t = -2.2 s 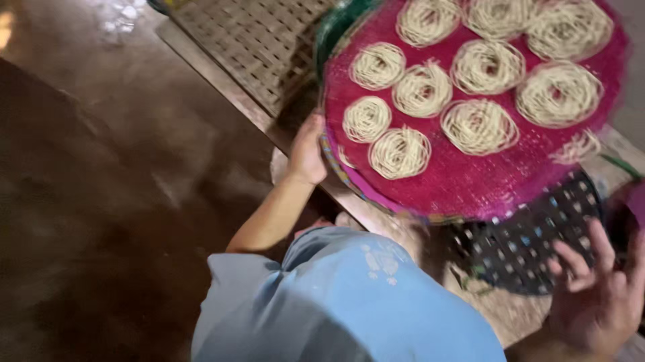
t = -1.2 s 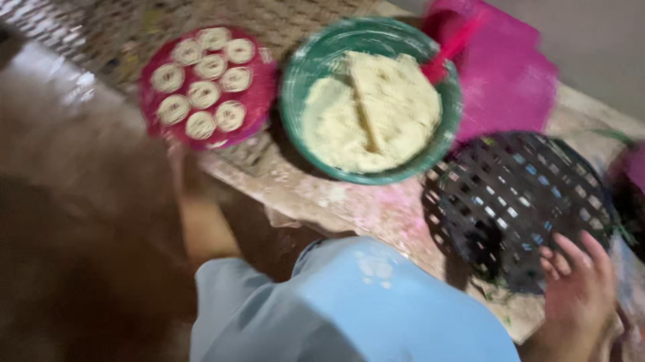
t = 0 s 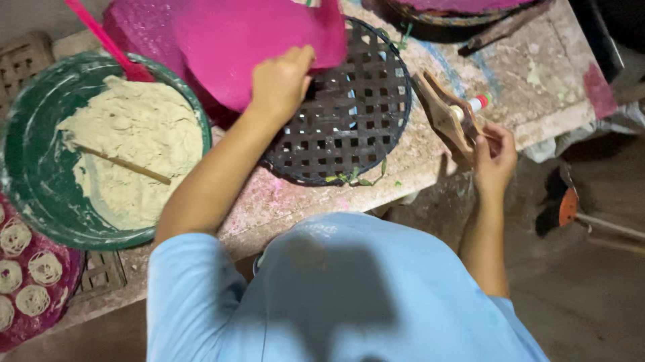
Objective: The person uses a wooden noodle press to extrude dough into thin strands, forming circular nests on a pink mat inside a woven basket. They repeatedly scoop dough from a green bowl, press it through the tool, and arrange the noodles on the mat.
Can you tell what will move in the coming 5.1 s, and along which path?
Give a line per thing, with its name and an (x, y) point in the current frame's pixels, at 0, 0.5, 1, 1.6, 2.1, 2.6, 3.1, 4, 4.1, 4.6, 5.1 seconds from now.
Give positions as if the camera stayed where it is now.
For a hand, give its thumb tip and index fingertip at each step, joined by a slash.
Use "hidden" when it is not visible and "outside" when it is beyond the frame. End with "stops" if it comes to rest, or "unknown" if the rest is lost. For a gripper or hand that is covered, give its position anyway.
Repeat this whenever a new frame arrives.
wooden noodle press: (450, 116) (454, 118) (452, 118) (476, 118) (500, 117) (502, 113) (332, 131) (294, 110) (297, 114) (307, 96) (310, 84)
round pink mesh mat: (257, 45) hidden hidden (334, 91) stops
wrinkled pink mesh mat: (166, 40) (166, 40) (197, 55) (217, 65) (201, 21) (156, 63) stops
right hand: (480, 131)/(490, 119) (495, 144)/(504, 135) (454, 148)/(496, 112) (468, 150)/(486, 141) (476, 154)/(490, 146) (468, 149)/(481, 141) (382, 149)/(372, 172) (325, 111)/(353, 134) (329, 113)/(358, 139) (338, 100)/(357, 118) (341, 88)/(351, 116)

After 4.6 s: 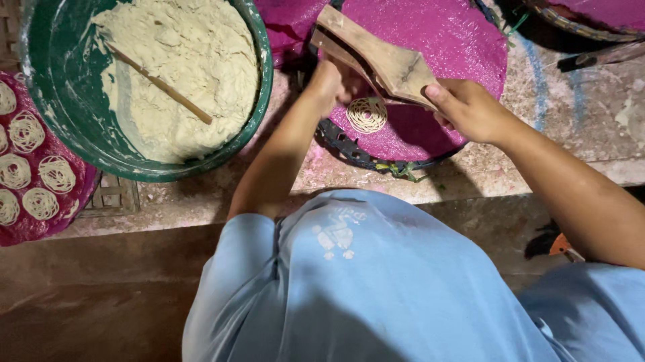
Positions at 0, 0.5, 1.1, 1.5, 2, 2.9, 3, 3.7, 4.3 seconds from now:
wooden noodle press: (391, 70) (398, 56) (365, 45) (366, 43) (369, 21) (351, 281) (328, 282) (180, 115) (48, 110)
flat wooden dough spatula: (161, 85) (161, 85) (161, 85) (161, 85) (161, 85) (161, 85) (161, 85) (145, 65) (129, 44)
left hand: (332, 33)/(359, 43) (324, 39)/(334, 38) (265, 1)/(291, 16) (260, 2)/(285, 14) (306, 7)/(328, 23) (360, 248)/(363, 237) (342, 249)/(348, 234) (195, 156)/(211, 138) (76, 109)/(65, 102)
right hand: (429, 88)/(436, 111) (436, 73)/(428, 105) (400, 42)/(417, 66) (398, 42)/(414, 67) (407, 23)/(419, 50) (400, 250)/(412, 194) (383, 273)/(392, 230) (197, 42)/(178, 3) (183, 48)/(166, 23)

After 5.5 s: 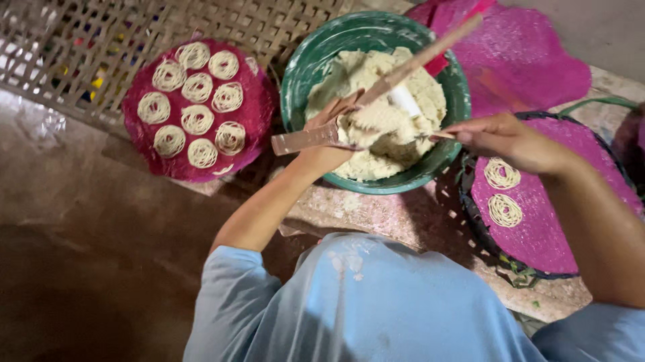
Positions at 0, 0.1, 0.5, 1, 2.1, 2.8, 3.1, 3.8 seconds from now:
wooden noodle press: (358, 119) (376, 123) (373, 116) (380, 118) (369, 119) (338, 87) (358, 79) (485, 179)
flat wooden dough spatula: (428, 135) (427, 128) (414, 135) (425, 125) (398, 132) (384, 140) (401, 118) (357, 152)
left hand: (361, 136)/(358, 96) (375, 144)/(375, 101) (365, 151)/(364, 142) (382, 142)/(383, 117) (368, 141)/(370, 107) (357, 95)/(347, 50) (369, 101)/(362, 50) (425, 203)/(439, 196)
right hand: (457, 136)/(440, 138) (447, 134)/(444, 131) (459, 138)/(443, 127) (459, 136)/(451, 129) (439, 141)/(430, 126) (404, 156)/(399, 133) (412, 136)/(409, 115) (601, 161)/(595, 91)

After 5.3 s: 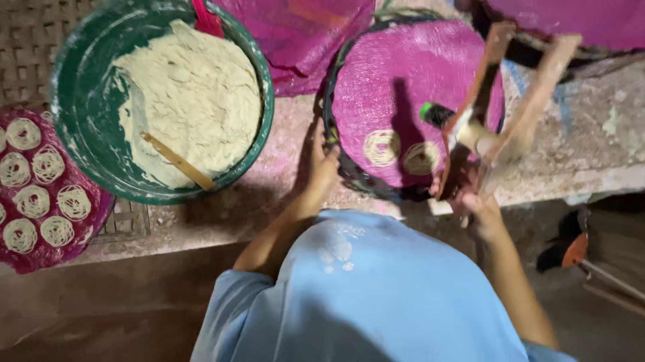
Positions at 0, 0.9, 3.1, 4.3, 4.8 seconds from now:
wooden noodle press: (484, 136) (495, 120) (386, 89) (362, 61) (355, 59)
left hand: (338, 143)/(319, 112) (352, 103)/(331, 81) (294, 30)/(319, 29) (266, 10)/(292, 13) (265, 15)/(286, 16)
right hand: (470, 201)/(453, 164) (548, 172)/(467, 159) (421, 108)/(423, 136) (397, 75)/(408, 103) (390, 67)/(398, 100)

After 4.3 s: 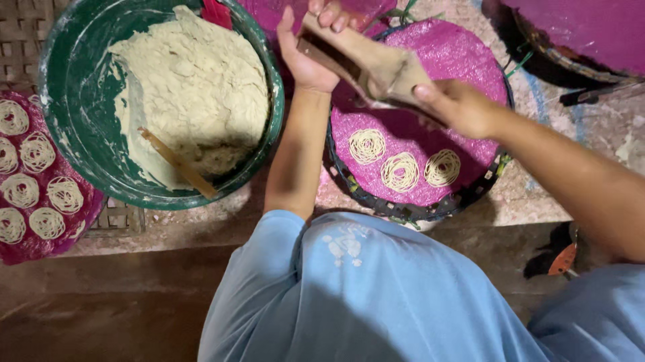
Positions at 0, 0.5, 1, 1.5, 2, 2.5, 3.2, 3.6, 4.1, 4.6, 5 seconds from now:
wooden noodle press: (383, 72) (375, 69) (387, 63) (410, 44) (414, 37) (406, 33) (421, 20) (461, 17) (417, 100) (413, 96) (436, 84)
left hand: (284, 10)/(313, 16) (282, 14)/(305, 17) (299, 16)/(339, 9) (337, 87)/(327, 58) outside outside outside/(390, 10) (388, 51)/(375, 11) (336, 31)/(358, 59) (334, 27)/(356, 52) (361, 14)/(380, 33)
right hand: (418, 90)/(425, 117) (412, 82)/(416, 114) (423, 77)/(422, 99) (445, 64)/(435, 96) (449, 47)/(453, 80) (441, 44)/(440, 66) (459, 37)/(459, 55) (495, 37)/(479, 63) (452, 115)/(456, 118) (449, 110)/(453, 128) (470, 99)/(474, 111)

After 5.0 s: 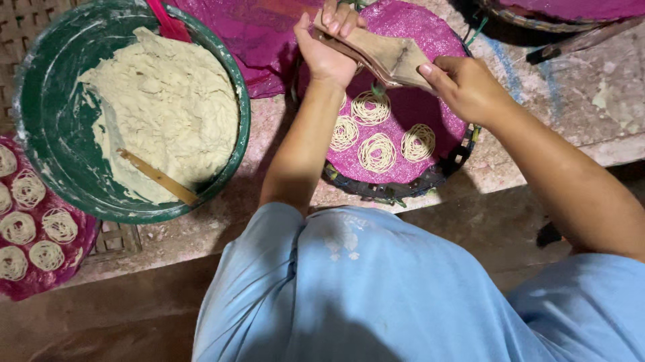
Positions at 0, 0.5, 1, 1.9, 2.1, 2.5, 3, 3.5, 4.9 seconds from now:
wooden noodle press: (391, 60) (403, 43) (334, 149) (171, 241) (126, 179) (60, 164) (65, 164) (93, 154) (84, 127)
flat wooden dough spatula: (159, 177) (159, 177) (159, 177) (159, 177) (159, 177) (156, 173) (153, 170) (119, 165) (136, 177)
left hand: (306, 5)/(327, 20) (360, 75)/(350, 54) (376, 157)/(379, 121) (192, 258)/(211, 243) (148, 201)/(166, 187) (86, 160)/(70, 154) (91, 159)/(75, 152) (125, 160)/(92, 138) (122, 131)/(31, 100)
right hand: (425, 69)/(434, 81) (435, 59)/(440, 80) (398, 199)/(421, 135) (262, 139)/(241, 140) (158, 108)/(123, 96) (181, 156)/(186, 148) (186, 168)/(168, 160) (177, 143)/(164, 134) (184, 167)/(168, 153)

